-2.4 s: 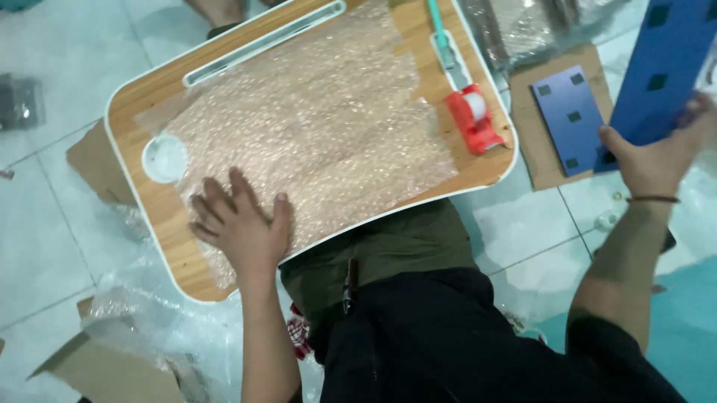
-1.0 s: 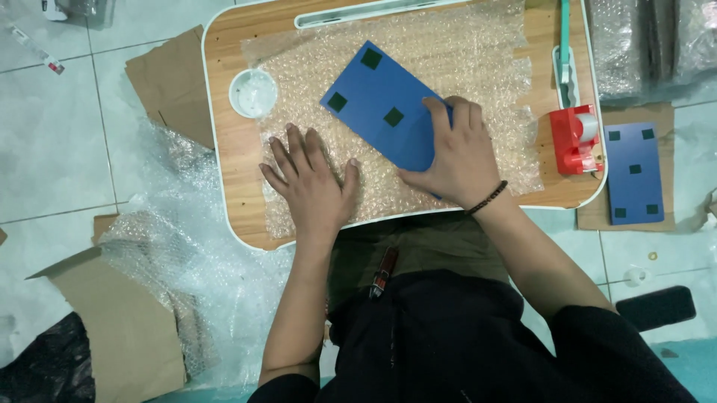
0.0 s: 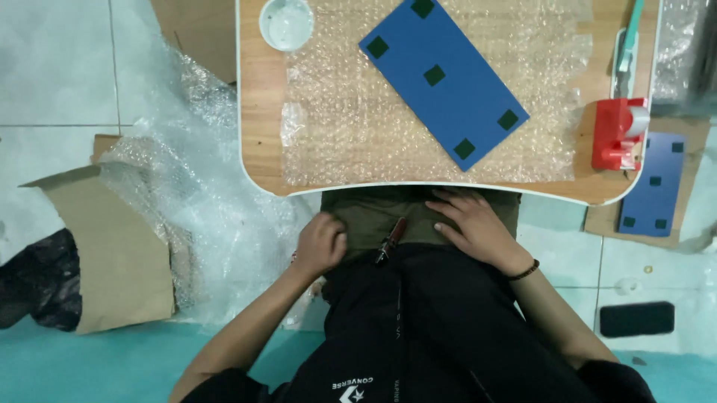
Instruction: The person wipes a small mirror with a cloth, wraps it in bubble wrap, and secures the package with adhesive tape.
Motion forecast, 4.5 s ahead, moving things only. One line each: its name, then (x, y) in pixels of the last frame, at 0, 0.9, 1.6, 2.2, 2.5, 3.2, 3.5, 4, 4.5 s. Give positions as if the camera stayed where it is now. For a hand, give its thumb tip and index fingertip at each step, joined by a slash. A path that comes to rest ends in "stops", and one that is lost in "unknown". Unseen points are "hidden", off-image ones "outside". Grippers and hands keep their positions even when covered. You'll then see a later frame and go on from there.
rectangular mirror with blue back: (444, 82) (444, 82) (444, 82) (444, 82) (444, 82) (455, 93) (468, 87) (541, 56) (471, 94)
red and white plaid cloth: hidden (334, 229) (481, 92) (441, 51) (423, 69) (368, 36) (366, 30) (361, 26) (362, 15)
left hand: (345, 235)/(342, 230) (324, 235)/(323, 215) (473, 107)/(487, 96) (437, 14)/outside (427, 52)/(441, 32) outside outside outside outside
right hand: (435, 226)/(426, 206) (464, 233)/(463, 228) (468, 177)/(546, 97) (462, 175)/(548, 93) (467, 176)/(542, 96) (466, 163)/(516, 85) (503, 154)/(531, 96) (652, 66)/(646, 56) (549, 100)/(543, 88)

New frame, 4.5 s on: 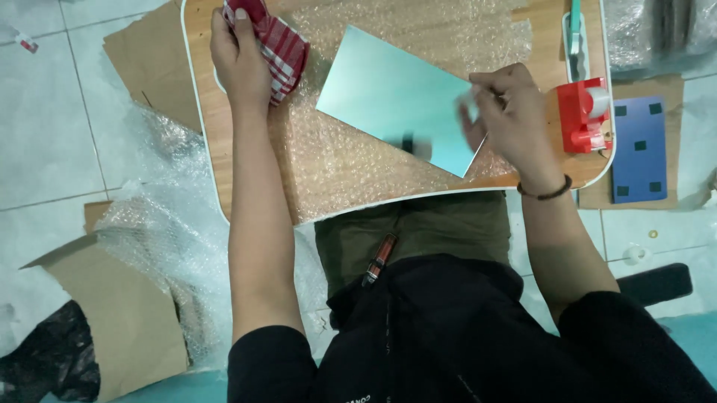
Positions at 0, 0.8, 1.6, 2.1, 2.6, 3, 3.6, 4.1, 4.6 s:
red and white plaid cloth: (279, 49) (372, 33) (380, 42) (350, 33) (478, 116) (361, 38) (486, 119) (481, 127) (356, 82)
left hand: (237, 16)/(251, 21) (360, 51)/(358, 28) (376, 73)/(371, 49) (344, 33)/(334, 32) (460, 130)/(463, 120) (358, 50)/(353, 38) (470, 136)/(472, 125) (459, 139)/(472, 125) (359, 97)/(350, 85)
right hand: (478, 93)/(471, 82) (448, 172)/(496, 88) (444, 172)/(506, 82) (440, 174)/(502, 86) (441, 176)/(500, 87) (440, 174)/(507, 84) (452, 167)/(512, 83) (443, 175)/(503, 86) (437, 175)/(497, 90)

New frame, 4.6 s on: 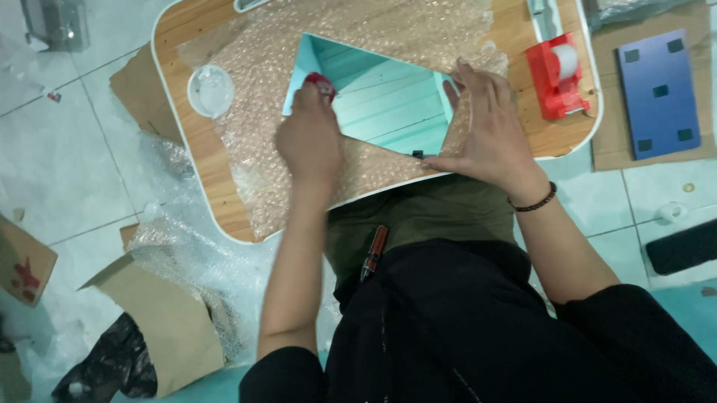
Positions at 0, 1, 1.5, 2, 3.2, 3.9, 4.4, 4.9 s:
red and white plaid cloth: (319, 86) (346, 117) (373, 128) (399, 134) (309, 110) (355, 125) (354, 137) (406, 132)
left hand: (325, 101)/(315, 90) (350, 136)/(350, 127) (379, 147)/(376, 130) (402, 160)/(407, 133) (316, 119)/(312, 112) (364, 138)/(359, 127) (354, 126)/(352, 122) (409, 153)/(406, 134)
right hand: (420, 164)/(463, 64) (417, 161)/(454, 67) (417, 163)/(449, 72) (420, 162)/(450, 69) (438, 148)/(454, 68) (449, 132)/(453, 70) stops

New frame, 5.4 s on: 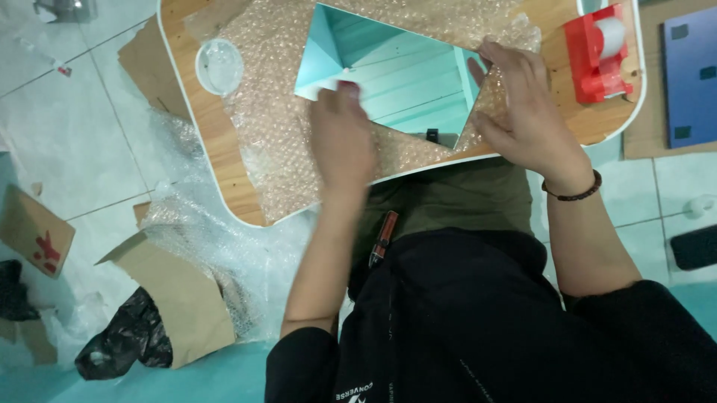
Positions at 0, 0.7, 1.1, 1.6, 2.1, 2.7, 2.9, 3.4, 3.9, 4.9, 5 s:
red and white plaid cloth: (348, 93) (382, 76) (324, 62) (350, 61) (358, 61) (361, 70) (329, 61) (327, 72) (446, 93) (330, 21) (328, 12)
left hand: (356, 102)/(356, 91) (389, 107)/(396, 71) (322, 69)/(336, 63) (350, 65)/(359, 63) (370, 69)/(371, 61) (360, 69)/(366, 66) (329, 73)/(334, 66) (330, 79)/(333, 78) (446, 118)/(450, 95) (324, 15)/(317, 9) (322, 28)/(319, 10)
right hand: (477, 117)/(486, 48) (458, 147)/(481, 48) (456, 151)/(484, 53) (458, 151)/(489, 52) (461, 147)/(488, 49) (460, 147)/(484, 50) (456, 148)/(484, 51) stops

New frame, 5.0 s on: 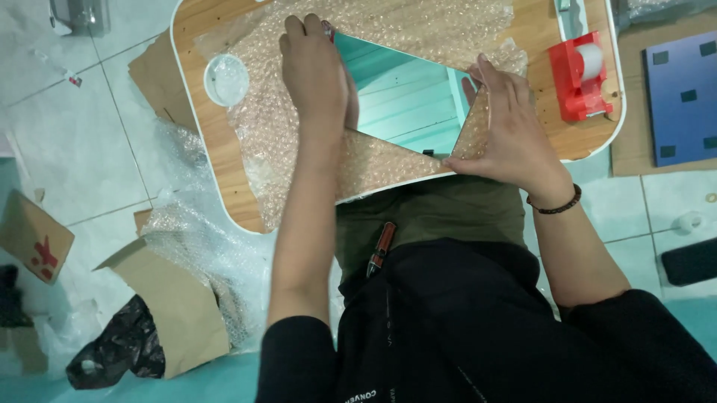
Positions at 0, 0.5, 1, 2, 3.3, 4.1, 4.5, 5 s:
red and white plaid cloth: (328, 31) (462, 79) (304, 94) (356, 99) (441, 175) (366, 75) (423, 103) (379, 85)
left hand: (322, 46)/(320, 29) (455, 102)/(458, 85) (310, 102)/(301, 90) (366, 122)/(365, 100) (461, 149)/(474, 140) (374, 98)/(368, 62) (436, 151)/(442, 105) (395, 118)/(397, 90)
right hand: (447, 159)/(481, 61) (453, 159)/(481, 61) (450, 158)/(481, 61) (452, 158)/(476, 66) (460, 172)/(475, 71) (445, 169)/(477, 69) (455, 167)/(476, 67) (439, 167)/(473, 70)

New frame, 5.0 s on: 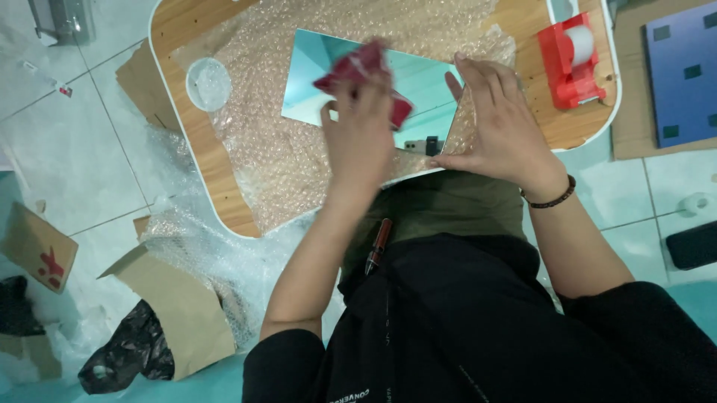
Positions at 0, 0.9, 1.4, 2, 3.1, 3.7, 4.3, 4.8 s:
red and white plaid cloth: (364, 78) (442, 91) (393, 87) (439, 110) (288, 162) (380, 105) (358, 126) (190, 178)
left hand: (383, 112)/(383, 82) (467, 148)/(457, 100) (415, 138)/(413, 98) (438, 160)/(444, 120) (280, 163)/(275, 136) (411, 149)/(399, 104) (404, 159)/(385, 141) (199, 190)/(191, 180)
right hand: (429, 160)/(459, 58) (464, 128)/(466, 53) (439, 158)/(458, 57) (449, 157)/(461, 55) (432, 163)/(459, 62) (434, 160)/(458, 60) stops

